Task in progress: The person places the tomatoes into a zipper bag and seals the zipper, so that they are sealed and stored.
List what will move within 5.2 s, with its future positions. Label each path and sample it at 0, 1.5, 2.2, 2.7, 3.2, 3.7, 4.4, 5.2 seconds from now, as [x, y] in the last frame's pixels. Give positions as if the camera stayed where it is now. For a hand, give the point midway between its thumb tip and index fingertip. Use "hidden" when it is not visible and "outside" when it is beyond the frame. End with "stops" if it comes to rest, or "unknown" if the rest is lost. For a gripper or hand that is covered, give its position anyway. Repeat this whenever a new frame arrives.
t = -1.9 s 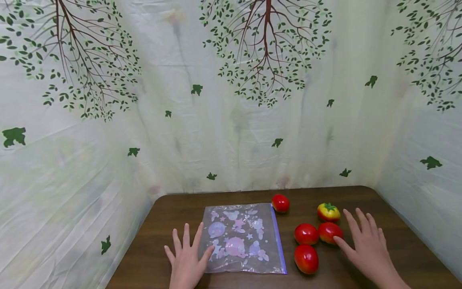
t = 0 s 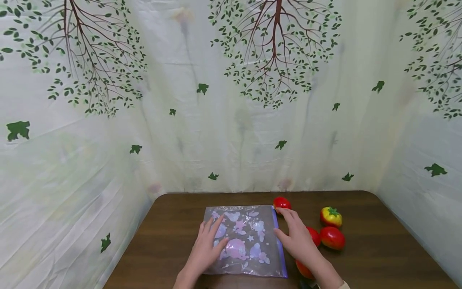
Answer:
clear printed zipper bag: [243, 240] [241, 240] [241, 239] [241, 238] [240, 237] [240, 237] [237, 236] [234, 237]
left hand: [219, 226] [217, 238] [214, 238] [213, 237] [212, 237] [214, 234] [247, 221] [263, 222]
right hand: [268, 218] [265, 233] [265, 231] [267, 230] [267, 231] [265, 228] [266, 223] [262, 217]

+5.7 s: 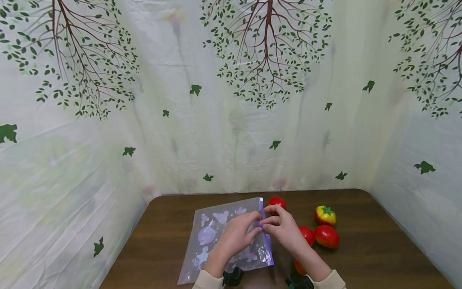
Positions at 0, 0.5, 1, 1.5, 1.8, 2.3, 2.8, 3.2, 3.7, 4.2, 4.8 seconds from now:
clear printed zipper bag: [227, 239] [226, 236] [223, 233] [224, 231] [222, 232] [222, 231] [221, 231] [220, 230] [222, 230] stops
left hand: [256, 226] [252, 229] [249, 227] [247, 224] [246, 222] [245, 222] [244, 222] [244, 222] [245, 219] stops
right hand: [257, 216] [260, 217] [269, 219] [282, 221] [287, 225] [290, 231] [292, 236] [290, 236] [286, 235] [285, 236] [286, 230]

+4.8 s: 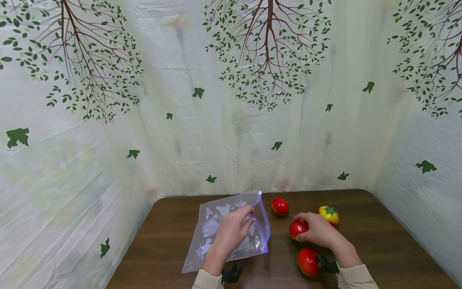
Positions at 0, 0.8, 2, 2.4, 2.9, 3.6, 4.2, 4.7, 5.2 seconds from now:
clear printed zipper bag: [228, 230] [232, 232] [234, 236] [235, 236] [238, 235] stops
red toy tomato: [300, 230] [299, 221] [286, 215] [281, 216] [277, 219] [274, 221] [224, 236] stops
right hand: [288, 229] [287, 219] [276, 212] [272, 212] [268, 214] [266, 216] [268, 215] [271, 214] [272, 218]

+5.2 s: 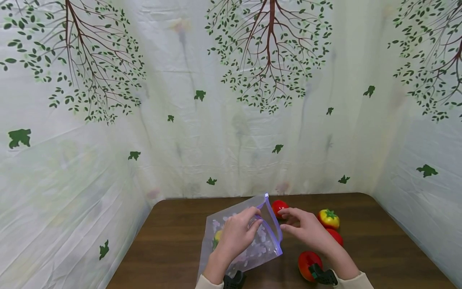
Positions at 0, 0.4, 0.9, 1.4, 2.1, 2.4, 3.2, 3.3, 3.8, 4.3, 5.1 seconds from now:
red toy tomato: [310, 266] [310, 266] [310, 266] [310, 266] [310, 266] [308, 266] [306, 262] [306, 261] [306, 253] [302, 247] [294, 234]
right hand: [273, 220] [275, 228] [283, 242] [288, 250] [294, 259] [294, 262] [293, 259] [293, 258] [293, 251] [288, 245] [280, 229]

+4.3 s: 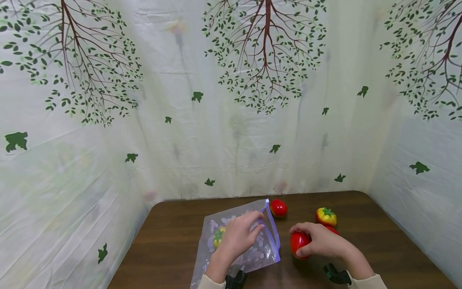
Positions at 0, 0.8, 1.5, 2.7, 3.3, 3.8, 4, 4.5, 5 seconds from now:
red toy tomato: [301, 245] [293, 233] [283, 223] [273, 224] [271, 227] [270, 230] stops
left hand: [258, 223] [256, 221] [254, 220] stops
right hand: [287, 243] [279, 228] [270, 217] [261, 222] [258, 227] [257, 229] stops

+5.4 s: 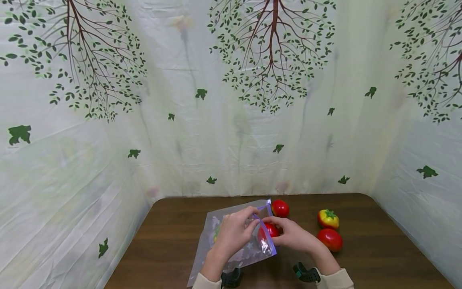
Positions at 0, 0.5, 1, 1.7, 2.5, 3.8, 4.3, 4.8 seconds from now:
red toy tomato: [269, 234] [263, 236] [235, 248] stops
right hand: [256, 231] [256, 231] [257, 230] [259, 227] [273, 226] [311, 227] [315, 231] [317, 234]

